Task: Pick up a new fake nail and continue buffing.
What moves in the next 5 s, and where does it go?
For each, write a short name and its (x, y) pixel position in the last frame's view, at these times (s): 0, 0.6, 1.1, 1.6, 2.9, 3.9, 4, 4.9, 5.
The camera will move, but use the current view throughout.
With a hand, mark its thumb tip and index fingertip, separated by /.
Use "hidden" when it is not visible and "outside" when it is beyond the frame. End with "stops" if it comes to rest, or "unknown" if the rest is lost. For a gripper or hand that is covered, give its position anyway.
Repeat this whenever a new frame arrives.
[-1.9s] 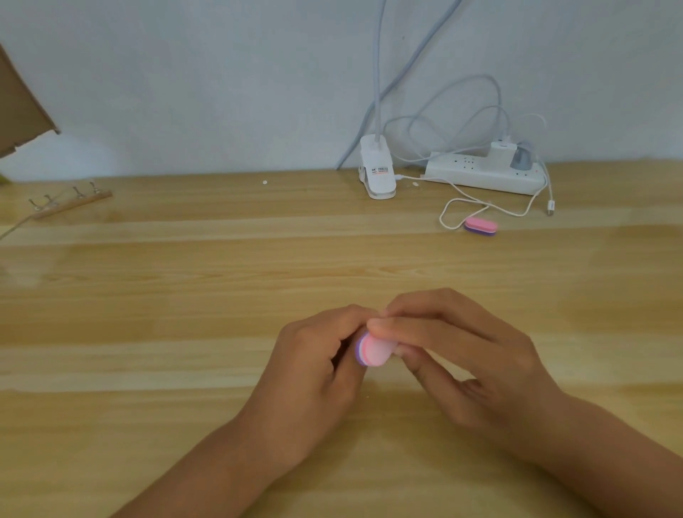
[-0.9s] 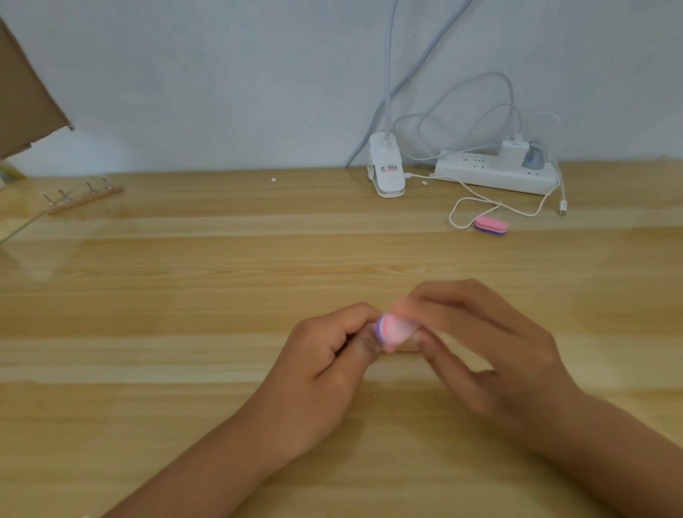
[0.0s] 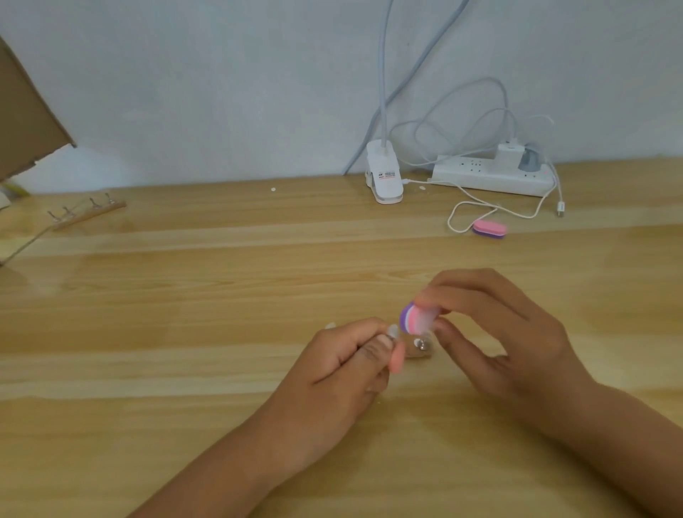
pink and purple nail buffer: (419, 317) (422, 312) (417, 326) (406, 310) (398, 348) (439, 286) (425, 306) (401, 337) (410, 329)
left hand: (392, 334)/(401, 374) (393, 334)/(399, 381) (395, 336)/(391, 378) (389, 330)/(383, 366) (396, 340)/(381, 368) (390, 331)/(400, 357) (392, 330)/(398, 355) (398, 336)/(412, 350) (395, 335)/(417, 352)
right hand: (439, 311)/(422, 290) (445, 305)/(427, 285) (441, 315)/(418, 295) (419, 319)/(405, 295) (424, 333)/(396, 318) (454, 296)/(439, 278) (438, 318)/(423, 295) (399, 363)/(395, 300) (407, 351)/(401, 297)

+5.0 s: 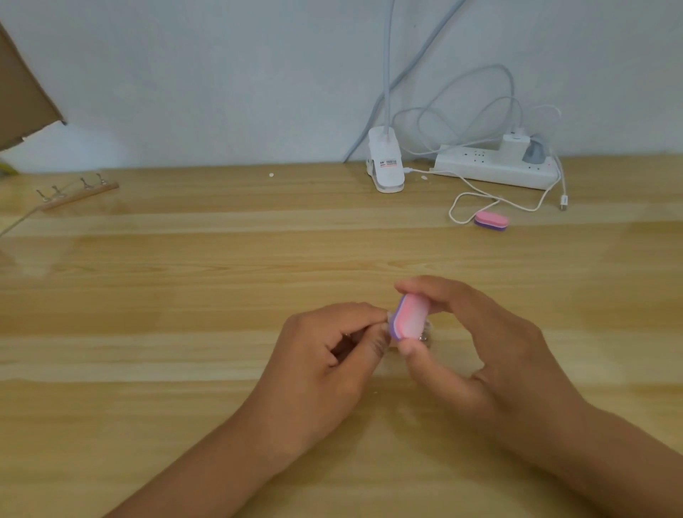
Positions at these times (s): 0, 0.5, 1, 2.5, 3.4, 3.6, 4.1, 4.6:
pink and purple nail buffer: (410, 318) (408, 322) (409, 333) (413, 316) (410, 319) (398, 348) (419, 313) (416, 319)
clear fake nail on metal peg: (388, 318) (388, 318) (389, 321) (387, 318) (385, 321) (387, 321) (391, 322) (394, 336)
left hand: (395, 324)/(417, 342) (385, 320)/(396, 341) (391, 318)/(398, 343) (393, 319)/(413, 358) (385, 326)/(401, 370) (390, 330)/(400, 372) (396, 325)/(405, 365) (402, 333)/(413, 358)
right hand: (406, 341)/(401, 286) (405, 352)/(397, 295) (407, 344)/(405, 308) (407, 328)/(411, 285) (415, 338)/(403, 283) (405, 348)/(392, 303) (423, 333)/(412, 285) (419, 330)/(410, 297)

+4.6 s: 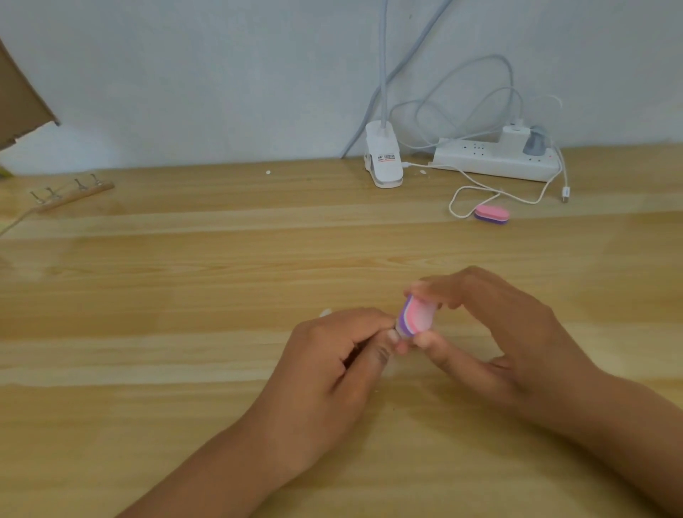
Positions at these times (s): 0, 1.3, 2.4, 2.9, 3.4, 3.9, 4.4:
pink and purple nail buffer: (416, 316) (409, 330) (394, 338) (413, 307) (410, 324) (421, 314) (418, 321)
clear fake nail on metal peg: (394, 334) hidden hidden (399, 331) (397, 327) (394, 322) (393, 320)
left hand: (401, 330)/(413, 356) (397, 327)/(408, 355) (398, 327)/(405, 368) (398, 332)/(406, 353) (400, 329)/(407, 373) (394, 326)/(404, 371) (395, 327)/(396, 375)
right hand: (419, 327)/(410, 293) (410, 332)/(411, 298) (401, 341)/(396, 305) (415, 329)/(411, 288) (393, 351)/(368, 333) (413, 335)/(404, 292) (410, 345)/(399, 301)

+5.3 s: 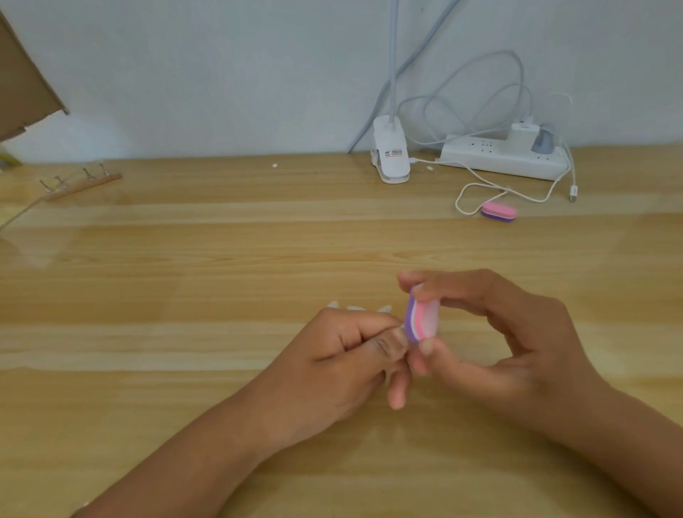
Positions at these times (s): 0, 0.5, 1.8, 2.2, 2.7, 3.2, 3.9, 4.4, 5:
pink and purple nail buffer: (422, 315) (421, 315) (418, 326) (436, 294) (425, 306) (423, 305) (404, 338) (415, 326) (410, 346)
left hand: (407, 330)/(431, 377) (402, 327)/(393, 378) (391, 325)/(360, 358) (402, 318)/(390, 365) (410, 321)/(415, 363) (406, 327)/(417, 356) (410, 332)/(411, 361) (409, 332)/(411, 364) (400, 325)/(411, 360)
right hand: (423, 340)/(418, 290) (423, 343)/(419, 297) (420, 361)/(416, 314) (431, 323)/(441, 276) (429, 333)/(426, 289) (424, 328)/(421, 295) (410, 353)/(400, 317) (419, 344)/(409, 307) (414, 357)/(410, 311)

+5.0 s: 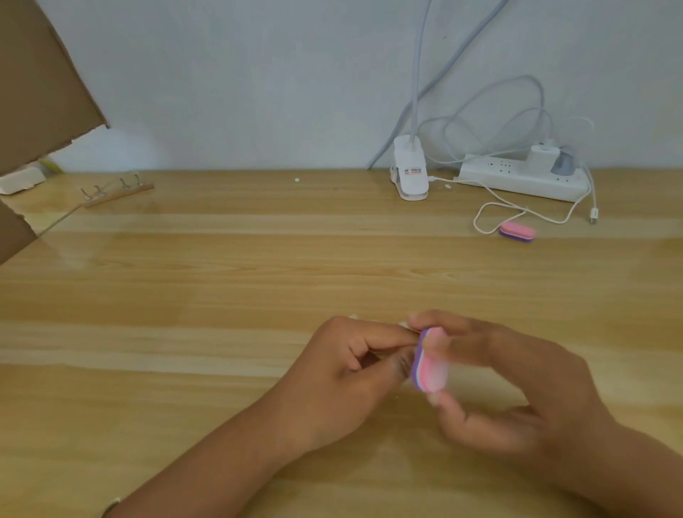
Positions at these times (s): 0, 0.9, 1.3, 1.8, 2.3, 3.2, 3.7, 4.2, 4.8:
pink and purple nail buffer: (430, 361) (489, 330) (513, 327) (489, 337) (530, 305) (523, 308) (512, 320) (512, 344) (510, 343)
clear fake nail on metal peg: hidden (426, 332) (441, 322) (426, 334) (425, 329) (425, 329) (425, 329) hidden hidden
clear fake nail on metal peg: (452, 337) (452, 337) (452, 337) (452, 337) (468, 307) (433, 391) (434, 366) (435, 337) (432, 331)
left hand: (420, 340)/(431, 376) (423, 336)/(443, 365) (422, 332)/(430, 301) (400, 360)/(388, 312) (398, 344)/(397, 312) (406, 344)/(410, 342) (407, 416)/(435, 404) (427, 346)/(437, 348) (435, 340)/(428, 334)
right hand: (434, 373)/(431, 328) (468, 348)/(435, 328) (441, 336)/(435, 313) (427, 342)/(418, 328) (463, 314)/(455, 294) (460, 309)/(451, 284) (446, 324)/(435, 301) (435, 355)/(425, 311) (432, 353)/(425, 318)

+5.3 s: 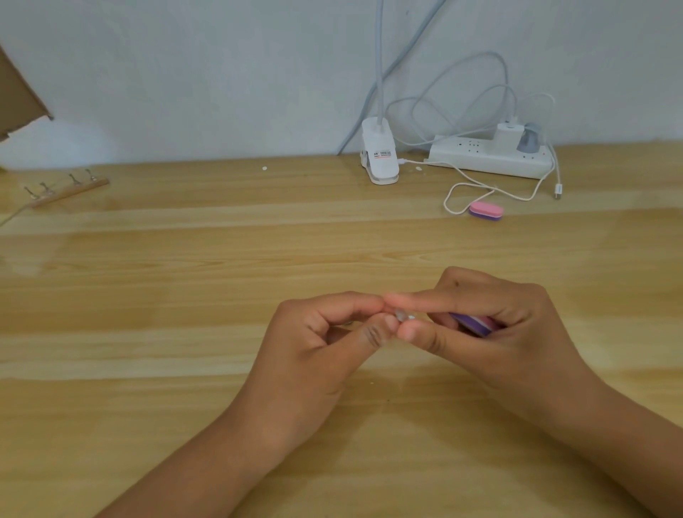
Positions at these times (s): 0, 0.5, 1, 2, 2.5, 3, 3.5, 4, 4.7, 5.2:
pink and purple nail buffer: (476, 325) (473, 329) (445, 287) (424, 282) (395, 321) (391, 328) (400, 320) (417, 298) (393, 329) (404, 321)
clear fake nail on metal peg: (400, 315) (399, 315) (395, 310) (391, 308) hidden hidden hidden (388, 306) hidden hidden
left hand: (393, 321)/(412, 318) (398, 319)/(408, 320) (394, 319)/(400, 324) (387, 317)/(398, 327) (395, 321)/(407, 311) (398, 323)/(408, 312) (386, 318)/(400, 308) stops
right hand: (402, 337)/(388, 292) (392, 350)/(383, 286) (444, 307)/(434, 206) (427, 296)/(403, 255) (410, 319)/(387, 301) (405, 323)/(385, 307) (408, 317)/(394, 306) (430, 301)/(413, 287) (410, 321)/(389, 310) (419, 314)/(395, 305)

